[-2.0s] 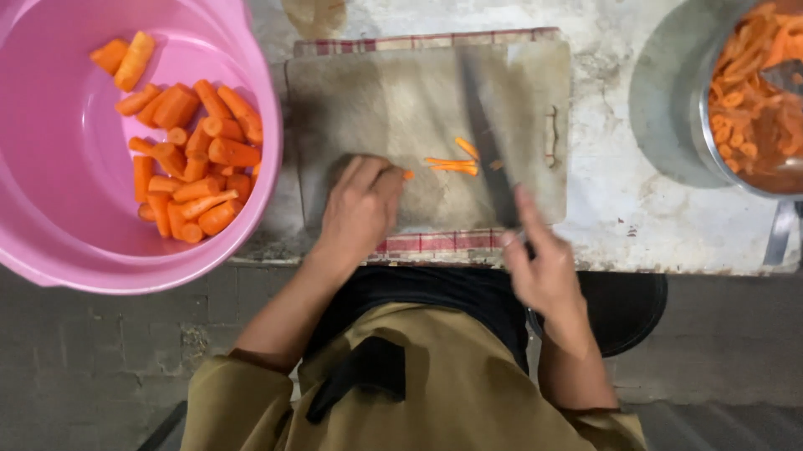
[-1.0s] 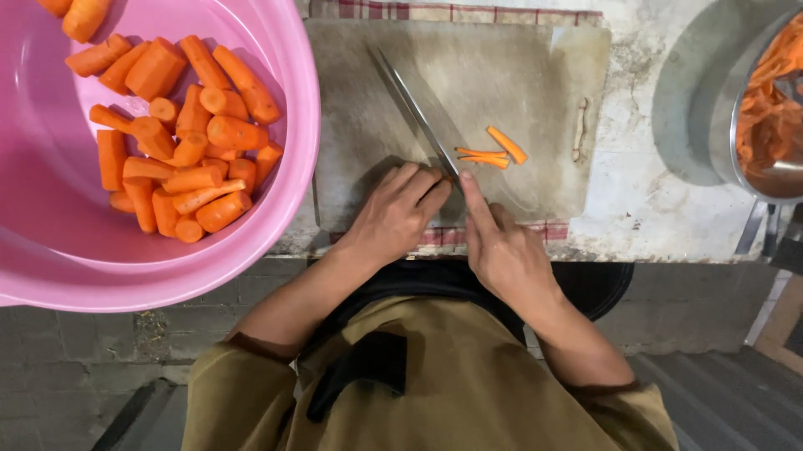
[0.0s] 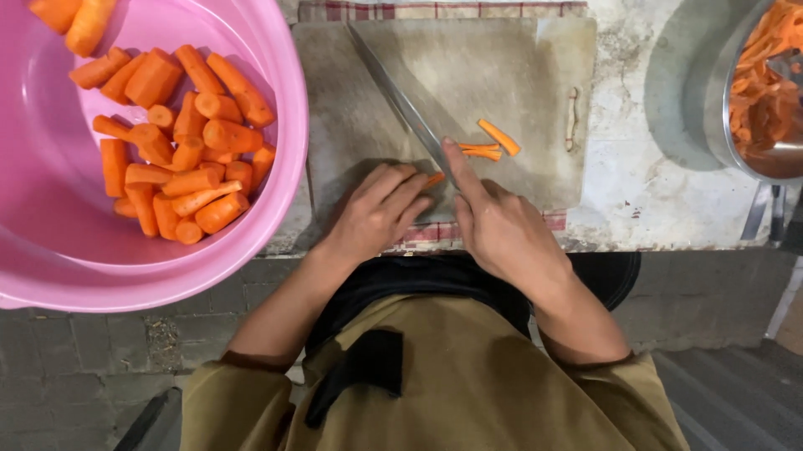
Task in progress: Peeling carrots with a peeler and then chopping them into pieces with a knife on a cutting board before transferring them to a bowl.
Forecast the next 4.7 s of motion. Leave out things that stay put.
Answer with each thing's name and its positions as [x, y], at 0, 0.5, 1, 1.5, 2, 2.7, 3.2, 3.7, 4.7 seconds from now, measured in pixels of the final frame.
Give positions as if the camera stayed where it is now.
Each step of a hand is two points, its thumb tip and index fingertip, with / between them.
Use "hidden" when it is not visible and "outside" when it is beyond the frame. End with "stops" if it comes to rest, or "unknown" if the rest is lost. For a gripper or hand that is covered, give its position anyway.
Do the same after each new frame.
large kitchen knife: [412, 115] [404, 113] [410, 123] [411, 125] [405, 113] [404, 120] [407, 127] [454, 156] [554, 247]
bunch of thin carrot strips: [432, 180] [434, 175] [432, 176] [430, 177] [430, 176] hidden hidden [444, 175] [451, 175]
left hand: [433, 195]/[434, 178] [429, 184]/[433, 180] [433, 180]/[433, 175] [426, 181]/[429, 172] [422, 181]/[428, 173] [426, 182]/[429, 184] [428, 186]/[428, 186] [432, 194]/[433, 180] [458, 216]/[453, 156]
right hand: [461, 203]/[444, 148] [452, 194]/[437, 141] [457, 207]/[443, 155] [461, 215]/[445, 157] [454, 193]/[437, 137] [452, 207]/[437, 149] [448, 220]/[436, 161] [498, 230]/[522, 199] [600, 311]/[595, 277]

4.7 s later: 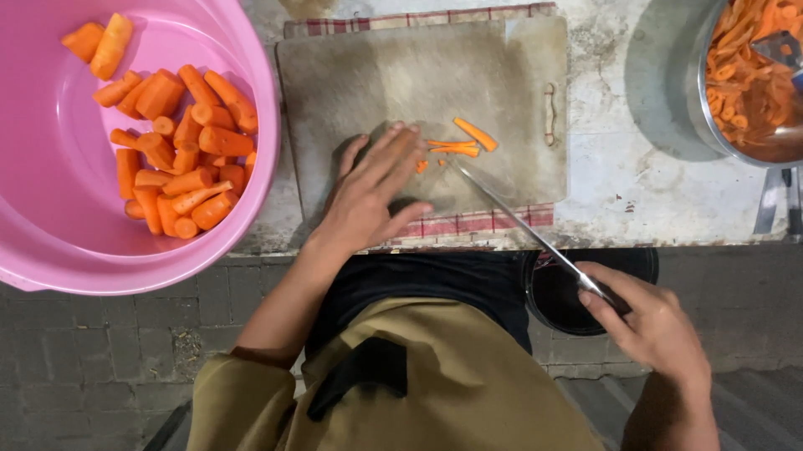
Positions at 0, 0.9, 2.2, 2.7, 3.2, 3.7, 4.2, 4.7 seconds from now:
large kitchen knife: [540, 238] [463, 238] [485, 145] [510, 167] [480, 171] [491, 154] [496, 151] [510, 165]
pink plastic basin of carrots: [113, 132] [113, 132] [113, 132] [113, 132] [113, 132] [113, 132] [190, 116] [204, 112]
left hand: [434, 205]/[423, 145] [464, 155]/[406, 107] [63, 119]/[15, 105] [583, 416]/[629, 382] [543, 432]/[557, 392] [314, 216]/[258, 164] [345, 231]/[343, 204] [460, 173]/[468, 154]
right hand: [589, 302]/[582, 267] [491, 269]/[479, 238] [527, 228]/[527, 183] [532, 239]/[534, 204] [510, 244]/[509, 205] [515, 225]/[515, 190] [514, 216]/[519, 181] [527, 239]/[530, 205]

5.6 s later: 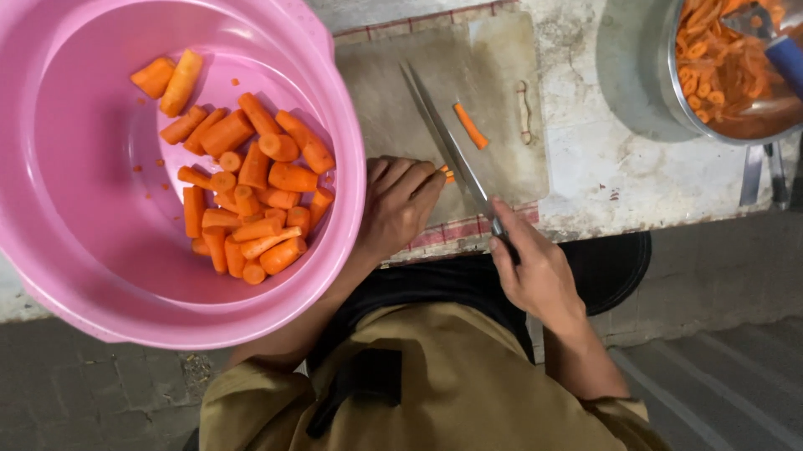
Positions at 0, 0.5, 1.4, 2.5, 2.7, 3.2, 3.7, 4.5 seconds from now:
large kitchen knife: [459, 160] [443, 133] [436, 120] [429, 112] [431, 126] [421, 110] [422, 129] [415, 125]
left hand: [444, 183]/[444, 176] [454, 183]/[454, 175] [448, 178]/[457, 174] [436, 181]/[435, 179] [435, 179]/[436, 176] [434, 185]/[435, 178] [436, 179]/[430, 177] [428, 178]/[430, 177]
right hand: [491, 237]/[486, 199] [470, 212]/[467, 168] [471, 212]/[464, 162] [468, 200]/[458, 146] [468, 218]/[461, 163] [454, 192]/[448, 139] [460, 221]/[453, 170] [451, 213]/[446, 162]

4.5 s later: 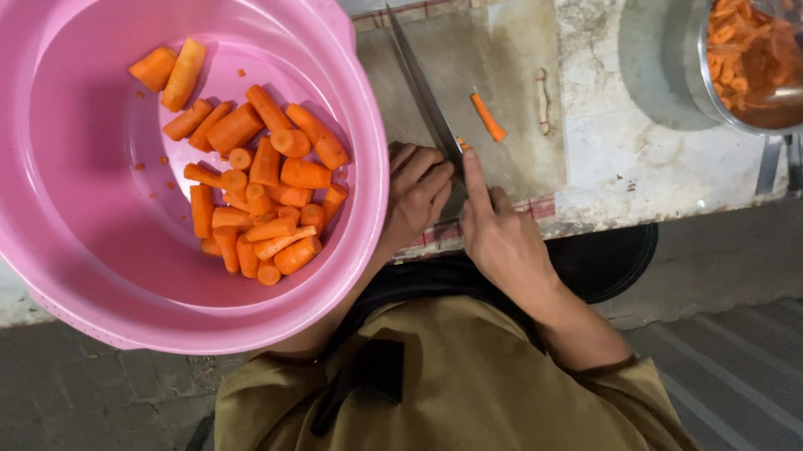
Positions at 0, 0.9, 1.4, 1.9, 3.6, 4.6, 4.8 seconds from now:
large kitchen knife: [434, 115] [426, 101] [434, 120] [432, 118] [458, 199] [493, 217] [481, 223]
left hand: [449, 171]/[450, 171] [444, 181]/[443, 176] [443, 180]/[442, 174] [436, 183]/[440, 177] [184, 216]/[169, 200] [512, 129]/[456, 83] [497, 121]/[446, 77]
right hand: [471, 207]/[467, 155] [466, 194]/[463, 138] [467, 215]/[466, 160] [464, 217]/[461, 155] [538, 255]/[576, 237] [511, 247]/[507, 210] [494, 261]/[496, 219]

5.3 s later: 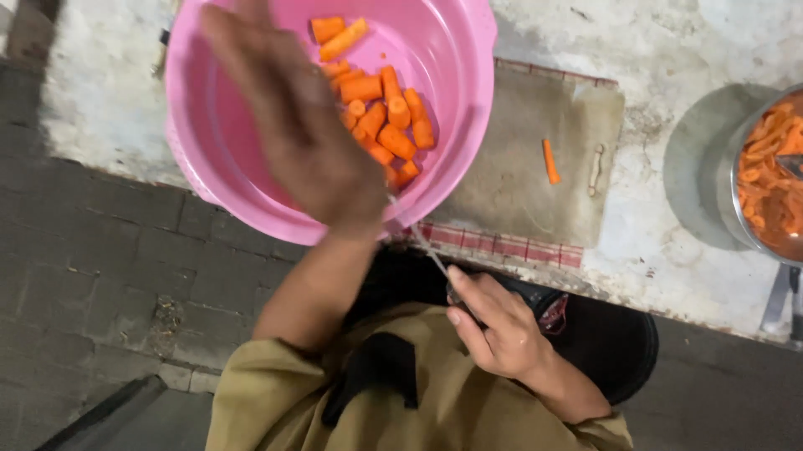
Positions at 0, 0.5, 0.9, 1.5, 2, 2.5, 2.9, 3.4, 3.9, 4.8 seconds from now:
large kitchen knife: [420, 238] [601, 170] [624, 172] [609, 160] [608, 169] stops
pink plastic basin of carrots: [330, 90] [330, 90] [302, 82] [294, 89] stops
blue-handled peeler: [792, 164] [792, 164] [792, 164] [792, 164] outside [663, 210] [658, 219] stops
small carrot stick: hidden hidden hidden hidden hidden hidden hidden outside [680, 123] hidden
left hand: [311, 78]/[228, 33] [348, 124]/[322, 67] [448, 232]/[424, 174] [499, 312]/[499, 294] [518, 255]/[522, 236] [522, 247]/[524, 236] [524, 244]/[526, 234] [519, 240]/[525, 230] [506, 242]/[511, 232] [514, 242]/[516, 232]
right hand: [456, 309]/[459, 270] [592, 275]/[619, 236] [625, 241]/[637, 216] [669, 226]/[687, 204] outside [671, 234]/[697, 207] outside outside [674, 138]/[693, 102] outside

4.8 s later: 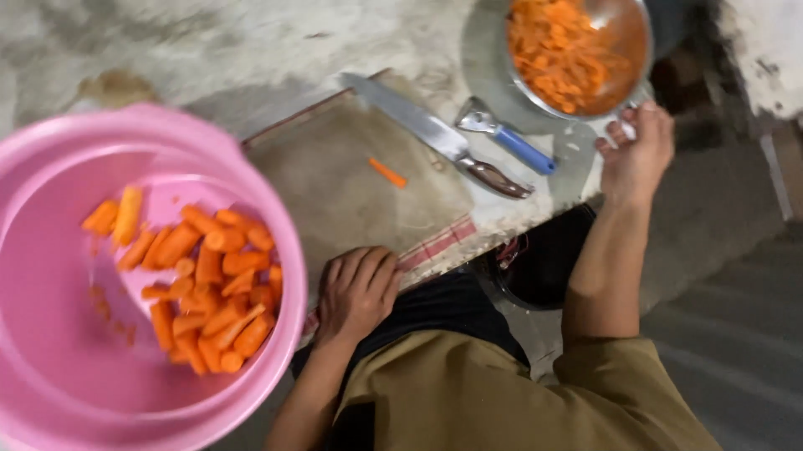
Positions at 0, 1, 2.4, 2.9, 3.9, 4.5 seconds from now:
stainless steel bowl: [578, 48] [702, 171] [593, 254] [648, 284] [625, 282] [610, 273]
pile of carrot peels: [560, 50] [669, 152] hidden [533, 234] stops
left hand: [398, 269]/[396, 257] [410, 272]/[409, 257] [422, 273]/[420, 258] [592, 300]/[575, 259] [560, 296]/[556, 294] [550, 291]/[557, 276]
right hand: [642, 105]/[642, 109] [695, 217]/[700, 163] [595, 288]/[615, 271] [666, 333]/[689, 317] [578, 263]/[589, 240] [554, 265]/[564, 253]

